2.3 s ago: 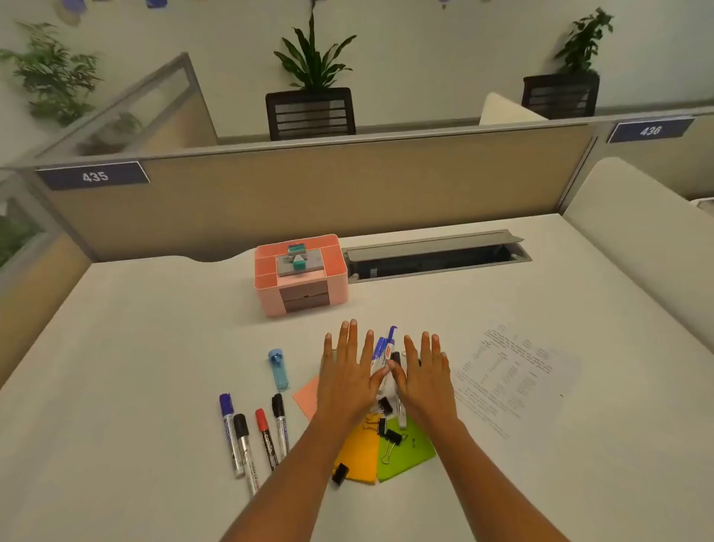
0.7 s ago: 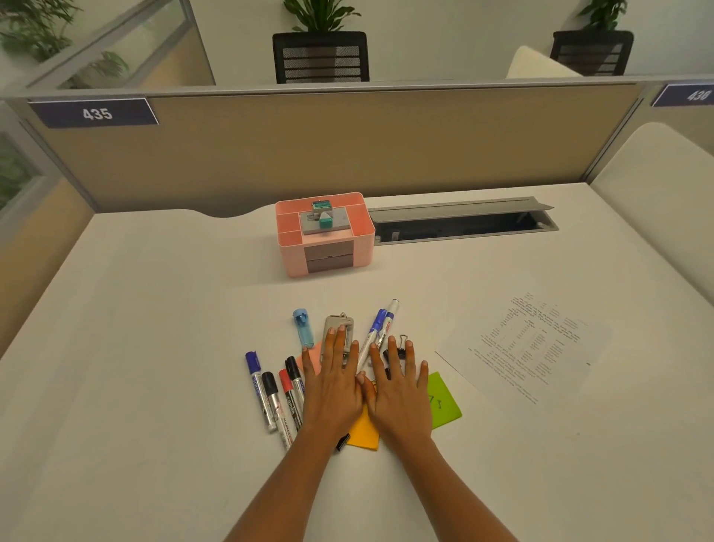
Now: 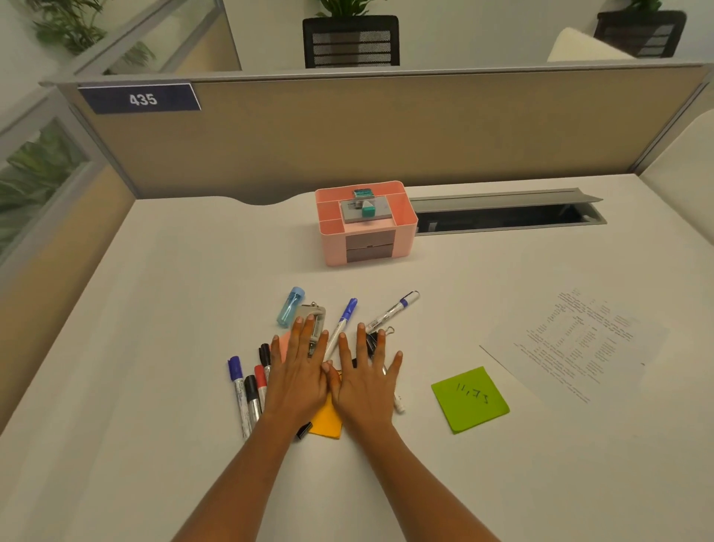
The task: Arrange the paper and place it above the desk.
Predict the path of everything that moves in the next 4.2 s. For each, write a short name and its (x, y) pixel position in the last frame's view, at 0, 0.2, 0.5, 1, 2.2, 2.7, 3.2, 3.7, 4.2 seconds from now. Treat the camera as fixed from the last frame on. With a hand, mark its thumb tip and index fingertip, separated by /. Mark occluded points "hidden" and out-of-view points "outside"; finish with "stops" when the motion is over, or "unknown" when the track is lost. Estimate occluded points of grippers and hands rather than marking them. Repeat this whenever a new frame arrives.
printed paper sheets: (580, 346) (580, 346) (580, 346) (580, 346) (580, 346) (577, 345) (562, 347) (558, 292) (502, 291)
green sticky note pad: (470, 399) (470, 399) (470, 399) (481, 396) (383, 391) (385, 378) stops
orange sticky note pad: (326, 417) (309, 420) (316, 426) (310, 395) stops
pink sticky note pad: (286, 345) (269, 347) (274, 359) stops
slim white pen with blue cap: (340, 327) (325, 329) (339, 321) (317, 333) stops
white marker with blue and white cap: (393, 312) (388, 312) (394, 310) (401, 307) (333, 318) stops
grey metal hole punch: (309, 322) (294, 324) (290, 329) stops
small light blue tube: (290, 306) (242, 294) stops
white marker with black cap: (396, 400) (378, 400) (370, 387) (358, 368) (333, 382) stops
white marker with black cap: (266, 360) (251, 359) (250, 375) stops
marker with red cap: (261, 386) (247, 385) (247, 398) stops
black binder clip: (303, 430) (285, 433) (284, 432) (282, 431) (282, 431) hidden hidden hidden hidden
black binder clip: (376, 339) (356, 341) hidden hidden (341, 351) stops
left hand: (327, 359)/(317, 329) (316, 362)/(307, 325) (349, 355)/(342, 311) (404, 358)/(397, 340) (440, 331)/(431, 308) (537, 332)/(511, 313) (540, 340)/(525, 322) (537, 314)/(528, 298) (462, 290)/(463, 291)
right hand: (327, 363)/(344, 340) (310, 364)/(327, 342) (343, 351)/(356, 321) (417, 373)/(442, 361) (536, 371)/(572, 370) (598, 371)/(650, 393) (594, 363)/(623, 371) (608, 298)/(620, 292) (555, 268)/(549, 272)

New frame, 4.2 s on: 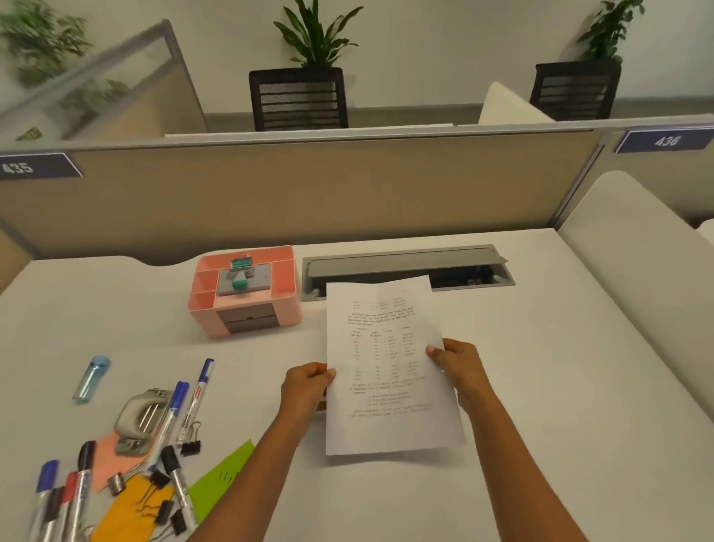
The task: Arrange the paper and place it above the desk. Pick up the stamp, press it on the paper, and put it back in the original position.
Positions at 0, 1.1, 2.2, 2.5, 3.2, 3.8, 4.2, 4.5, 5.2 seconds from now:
printed paper sheets: (387, 367) (372, 370) stops
teal-handled stamp: (241, 274) (241, 274) (241, 274) (240, 273) (280, 276) (252, 265) (242, 261) stops
grey lidded ink pad: (244, 279) (244, 279) (244, 279) (244, 279) (252, 277) (242, 273) (231, 277) stops
left hand: (331, 372)/(333, 373) (321, 371)/(314, 380) (213, 313)/(210, 315) (205, 280)/(201, 272) (233, 283)/(236, 265) (224, 253)/(229, 249) (222, 248)/(224, 248) stops
right hand: (429, 348)/(425, 352) (421, 355)/(426, 351) (255, 295)/(274, 287) (218, 282)/(244, 275) (267, 282)/(289, 276) (242, 257)/(262, 249) (227, 252)/(245, 247) (225, 258)/(240, 252) (226, 261)/(239, 251)

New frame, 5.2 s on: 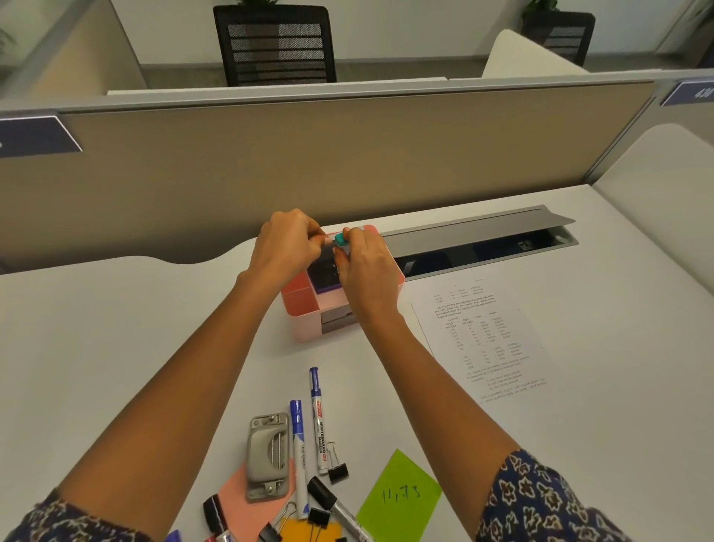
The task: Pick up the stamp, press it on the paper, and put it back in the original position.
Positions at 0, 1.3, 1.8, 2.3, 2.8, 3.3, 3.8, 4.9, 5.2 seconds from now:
teal-handled stamp: (339, 246) (625, 433) (621, 435) (608, 427) (607, 424) (595, 404) (589, 396) (581, 370) (470, 332)
grey lidded ink pad: (324, 269) (338, 271) stops
left hand: (327, 235)/(319, 237) (509, 405)/(503, 371) (533, 416)/(537, 384) (527, 415)/(531, 391) (527, 416)/(532, 391) (526, 416)/(531, 390) (524, 416)/(530, 389) (503, 392)/(496, 369) (411, 364)/(392, 335)
right hand: (332, 252)/(348, 239) (623, 441)/(638, 433) (618, 444)/(633, 438) (605, 437)/(618, 433) (602, 428)/(617, 425) (599, 401)/(603, 404) (593, 391)/(597, 394) (582, 374)/(598, 370) (464, 335)/(479, 330)

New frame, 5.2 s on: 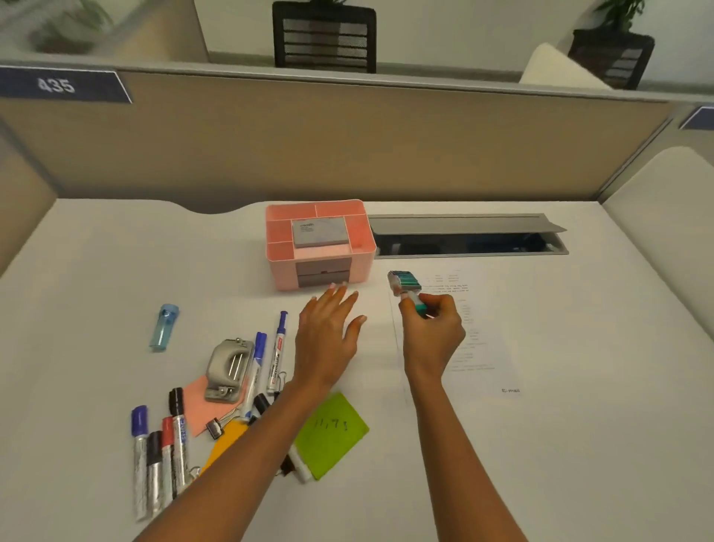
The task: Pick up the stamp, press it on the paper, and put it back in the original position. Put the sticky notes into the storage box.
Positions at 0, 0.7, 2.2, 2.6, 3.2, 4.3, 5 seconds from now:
teal-handled stamp: (408, 291) (315, 225) stops
orange sticky note pad: (225, 444) (225, 444) (225, 444) (224, 474) (248, 453) (276, 375) (333, 325)
pink sticky note pad: (205, 406) (205, 406) (205, 406) (206, 400) (218, 411) (193, 366) (305, 323)
left hand: (357, 314)/(347, 287) (287, 269)/(262, 239) (182, 368)/(193, 337) (210, 406)/(194, 360) (209, 395)/(198, 383) (174, 365)/(171, 354) (312, 328)/(309, 322)
right hand: (404, 293)/(418, 292) (309, 227)/(324, 225) (255, 346)/(262, 336) (216, 449)/(241, 414) (248, 431)/(267, 398) (282, 345)/(286, 336) (328, 281)/(332, 277)

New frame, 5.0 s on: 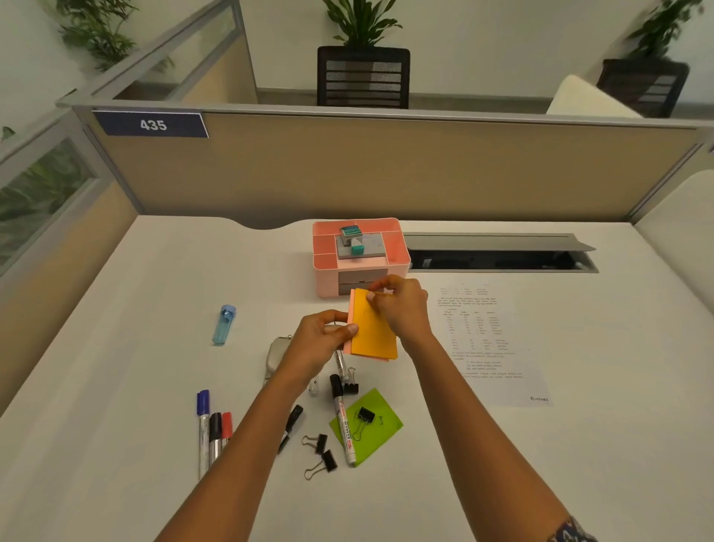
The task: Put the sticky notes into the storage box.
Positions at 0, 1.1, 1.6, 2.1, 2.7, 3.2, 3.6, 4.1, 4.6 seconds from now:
orange sticky note pad: (374, 325) (389, 202) (376, 212) (374, 224) stops
white marker with black cap: (343, 419) (343, 419) (343, 419) (343, 419) (343, 419) (343, 419) (343, 419) (343, 419) (350, 437)
left hand: (357, 326)/(354, 322) (373, 198)/(369, 191) (364, 203)/(358, 198) (362, 215)/(358, 213) (359, 215)/(353, 210) (353, 203)/(345, 200) (356, 283)/(352, 277) (359, 387)/(367, 373) (363, 397)/(368, 381)
right hand: (370, 286)/(374, 283) (406, 188)/(406, 186) (390, 203)/(391, 195) (393, 218)/(389, 216) (391, 214)/(391, 210) (392, 219)/(397, 215) (387, 297)/(392, 288) (389, 400)/(393, 391) (389, 422)/(397, 414)

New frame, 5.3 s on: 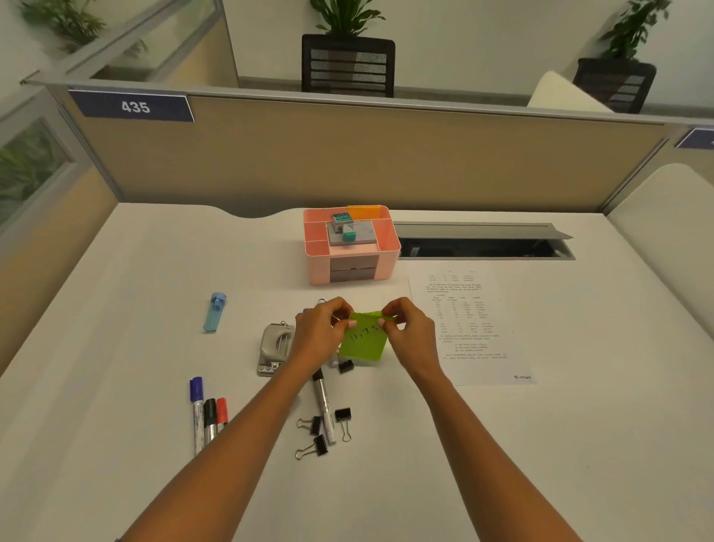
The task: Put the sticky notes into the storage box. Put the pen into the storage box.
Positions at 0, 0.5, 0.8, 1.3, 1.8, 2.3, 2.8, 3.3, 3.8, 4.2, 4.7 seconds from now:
green sticky note pad: (364, 336) (380, 235) (376, 188) (368, 208) (362, 215) (365, 213) (365, 213) (365, 213) (365, 213) (365, 213) hidden
slim white pen with blue cap: (306, 345) (306, 345) (306, 345) (306, 345) (306, 345) (306, 345) (306, 345) (308, 343) (325, 302) (369, 267) (396, 200)
white marker with blue and white cap: (330, 330) (330, 330) (330, 330) (330, 330) (330, 330) (330, 330) (330, 330) (325, 322) (343, 318) (379, 265) (404, 199)
left hand: (355, 321)/(353, 318) (368, 216)/(366, 211) (366, 174)/(363, 171) (354, 192)/(352, 191) (350, 198)/(346, 198) (314, 193)/(311, 196) (300, 274)/(297, 275) (315, 320)/(299, 324) (331, 297)/(318, 291) (376, 247)/(364, 223) (401, 192)/(394, 175)
right hand: (381, 318)/(384, 311) (403, 212)/(395, 201) (400, 171)/(392, 170) (384, 192)/(378, 193) (379, 208)/(375, 206) (378, 206)/(384, 202) (366, 258)/(368, 251) (324, 328)/(331, 317) (338, 312)/(351, 271) (373, 252)/(387, 219) (400, 194)/(409, 164)

